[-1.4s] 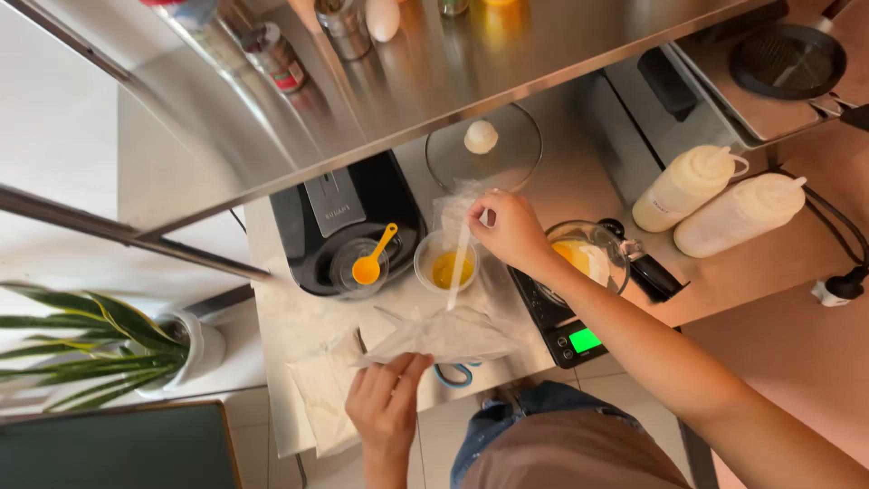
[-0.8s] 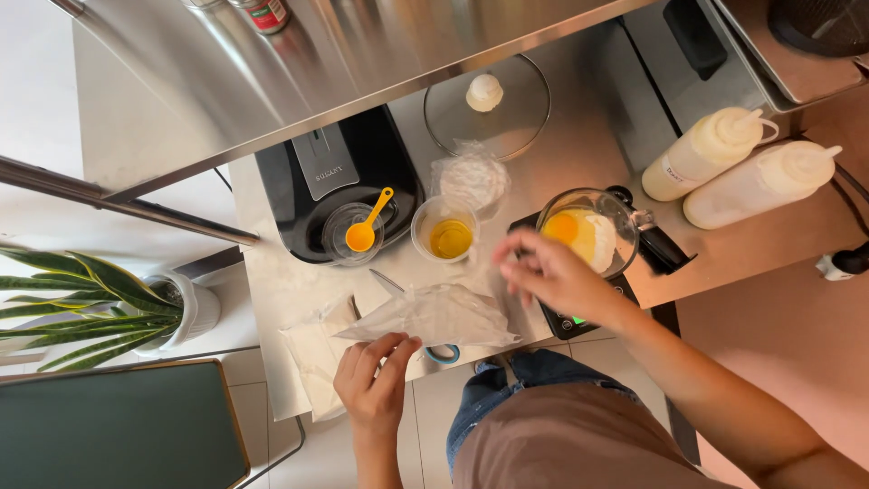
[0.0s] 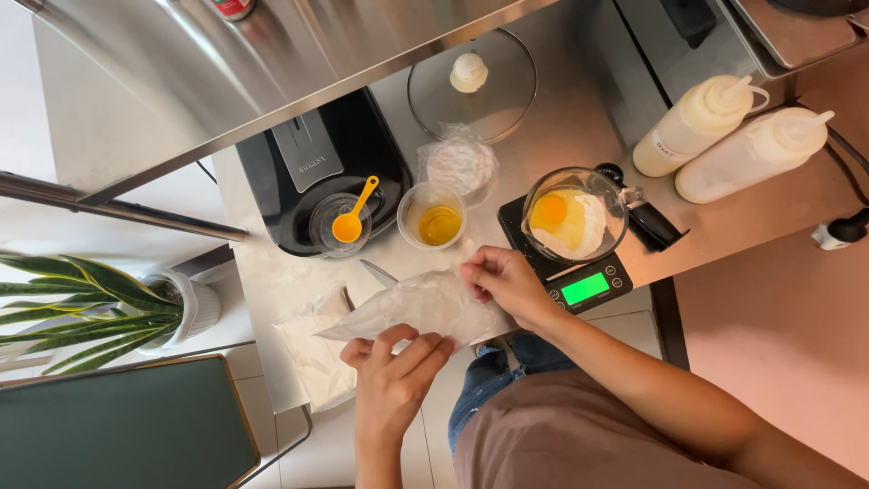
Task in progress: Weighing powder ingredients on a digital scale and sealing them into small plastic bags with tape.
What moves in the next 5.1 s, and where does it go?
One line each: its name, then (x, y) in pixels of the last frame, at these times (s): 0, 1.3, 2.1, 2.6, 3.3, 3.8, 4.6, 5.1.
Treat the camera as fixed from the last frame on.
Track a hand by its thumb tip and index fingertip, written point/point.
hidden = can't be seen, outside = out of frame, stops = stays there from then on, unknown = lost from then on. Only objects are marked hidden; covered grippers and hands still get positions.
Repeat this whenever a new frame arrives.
clear plastic bag of white powder: (424, 310) (417, 292) (396, 291) (396, 291) (403, 281) (401, 284) (436, 291) (454, 301)
left hand: (442, 345)/(447, 344) (457, 304)/(475, 319) (461, 293)/(470, 292) (452, 285)/(462, 293) (447, 284)/(451, 299) (447, 284)/(448, 296) (443, 284)/(450, 286) (437, 288)/(448, 276)
right hand: (464, 272)/(468, 278) (485, 307)/(488, 303) (473, 302)/(477, 285) (464, 303)/(470, 286) (463, 299)/(467, 289) (461, 285)/(465, 285) (470, 276)/(464, 243) (447, 309)/(446, 307)

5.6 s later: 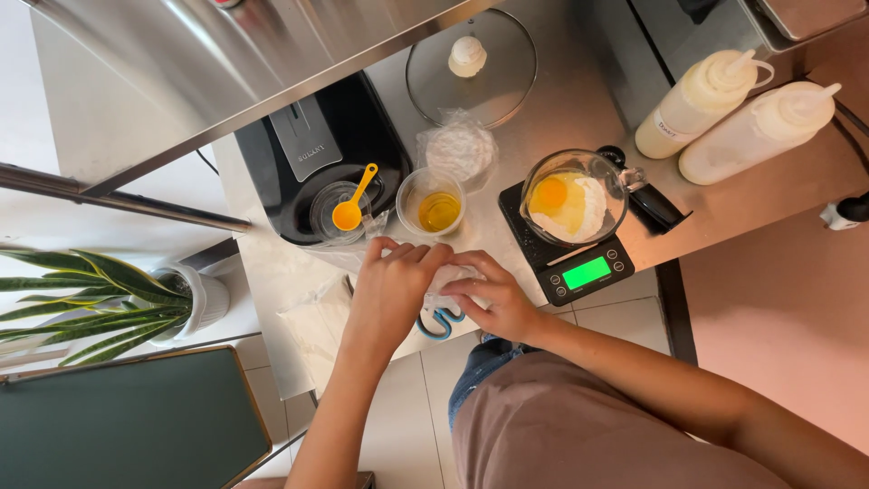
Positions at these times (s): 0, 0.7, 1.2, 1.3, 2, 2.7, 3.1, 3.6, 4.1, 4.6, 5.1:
clear plastic bag of white powder: (445, 281) (404, 269) (425, 286) (427, 291) (440, 297) (433, 290) (430, 290) (426, 294) (431, 300) (429, 301) (422, 295)
left hand: (423, 262)/(445, 261) (374, 300)/(319, 249) (391, 304)/(370, 289) (389, 312)/(368, 299) (434, 322)/(427, 305) (406, 306)/(401, 281) (385, 297)/(391, 287) (355, 327)/(386, 289) (402, 331)/(401, 284) (381, 320)/(371, 328) (396, 307)/(377, 303)
right hand: (451, 293)/(438, 289) (448, 297)/(452, 222) (467, 270)/(456, 265) (467, 268)/(454, 264) (480, 304)/(460, 264) (478, 274)/(459, 256) (478, 264)/(461, 239) (495, 299)/(483, 282) (467, 257)/(463, 260) (479, 261)/(479, 267) (477, 272)/(455, 281)

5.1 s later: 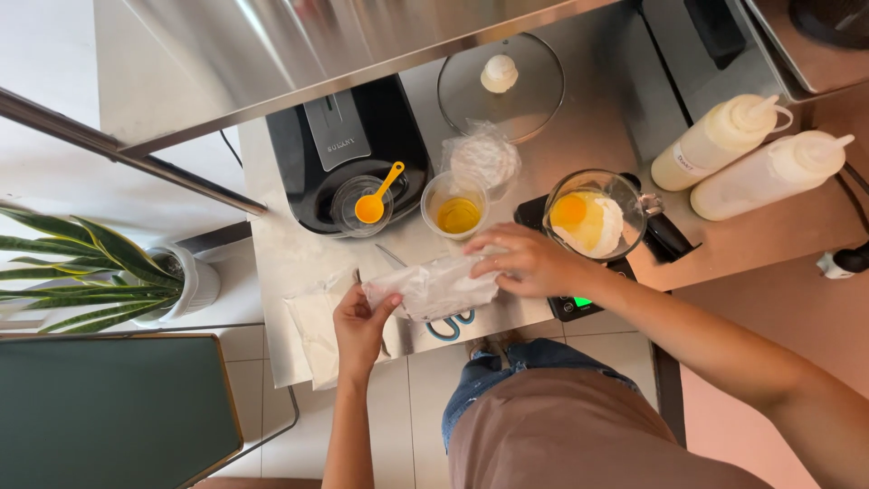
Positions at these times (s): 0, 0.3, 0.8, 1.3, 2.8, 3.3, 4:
clear plastic bag of white powder: (434, 288) (437, 289) (439, 286) (451, 286) (470, 281) (478, 278) (480, 279)
left hand: (405, 299)/(387, 293) (402, 304)/(383, 300) (404, 305)/(373, 314) (415, 302)/(413, 284) (449, 268)/(469, 240) (453, 267)/(481, 239) (473, 265)/(476, 263)
right hand: (492, 270)/(471, 275) (488, 269)/(510, 267) (490, 253)/(484, 232) (495, 298)/(474, 233) (485, 260)/(473, 250) (502, 288)/(508, 281) (514, 288)/(519, 284)

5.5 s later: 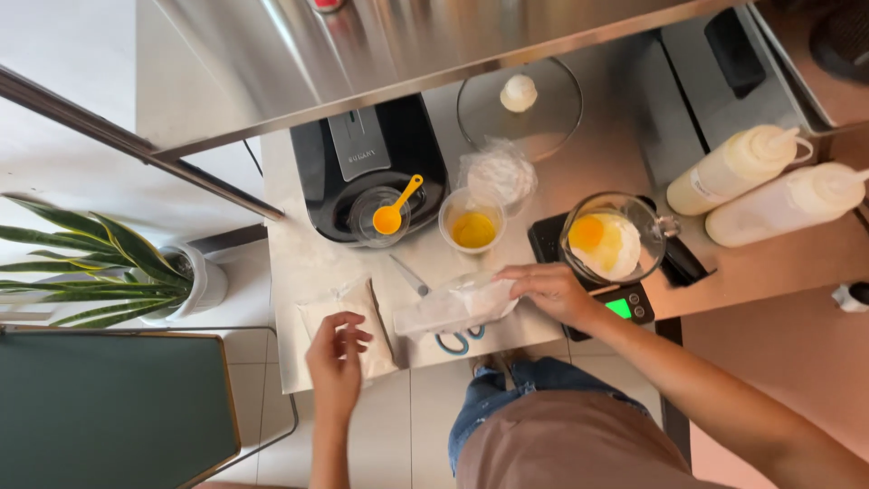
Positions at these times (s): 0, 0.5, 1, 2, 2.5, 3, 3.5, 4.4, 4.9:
clear plastic bag of white powder: (458, 304) (453, 309) (448, 309) (468, 306) (461, 300) (453, 298) (471, 292) stops
left hand: (354, 329)/(362, 322) (404, 324)/(404, 321) (446, 334)/(401, 287) (459, 309)/(455, 291) (445, 305)/(453, 296) (444, 298)/(449, 291) (450, 318)/(459, 276) (461, 298)/(461, 282) (474, 309)/(472, 266)
right hand: (520, 294)/(515, 295) (510, 306)/(512, 307) (501, 312)/(507, 310) (491, 302)/(482, 291) (479, 301)/(474, 270) (475, 324)/(466, 280) (473, 323)/(465, 318) (479, 327)/(471, 323) (481, 336)/(473, 333)

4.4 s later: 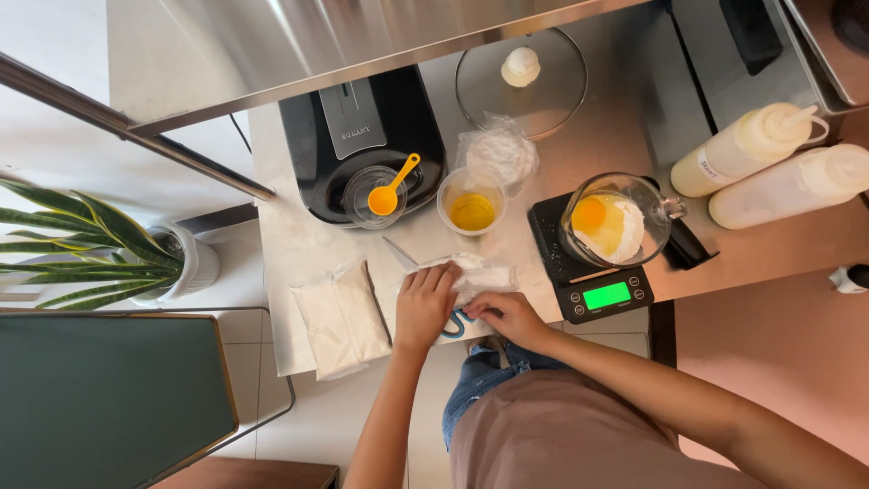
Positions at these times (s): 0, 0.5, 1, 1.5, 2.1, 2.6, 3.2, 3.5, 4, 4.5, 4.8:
clear plastic bag of white powder: (471, 278) (474, 280) (470, 276) (463, 255) (454, 302) (453, 307) (473, 317) (478, 318) (471, 344) (483, 391) (467, 407)
left hand: (458, 284)/(458, 268) (471, 295)/(469, 251) (471, 290)/(465, 249) (460, 279)/(446, 238) (457, 310)/(444, 277) (462, 321)/(445, 286) (469, 297)/(454, 289) (463, 300)/(454, 305) (470, 303)/(469, 265) (452, 313)/(412, 347) (392, 393)/(365, 359)
right hand: (477, 314)/(469, 310) (479, 322)/(470, 320) (483, 321)/(477, 320) (488, 316)/(484, 316) (488, 327)/(485, 338) (491, 322)/(481, 323) (478, 307)/(472, 289) (486, 308)/(476, 289) (479, 323)/(464, 301) (486, 354)/(467, 335) (469, 370)/(454, 360)

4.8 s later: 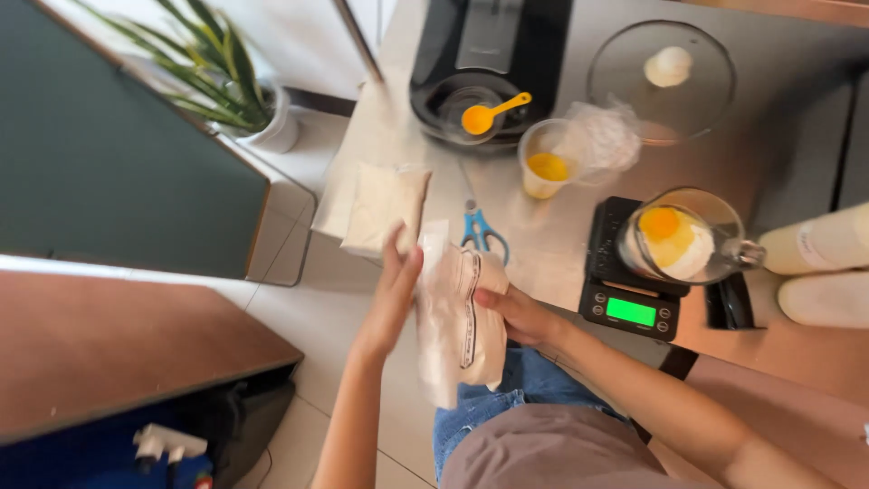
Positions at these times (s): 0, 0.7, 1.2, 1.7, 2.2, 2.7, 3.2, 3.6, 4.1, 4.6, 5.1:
clear plastic bag of white powder: (459, 315) outside outside outside outside outside outside outside stops
left hand: (421, 235)/(402, 218) outside outside outside outside outside outside outside outside outside outside
right hand: (474, 293)/(463, 283) outside/(326, 471) outside outside outside outside outside outside outside outside outside

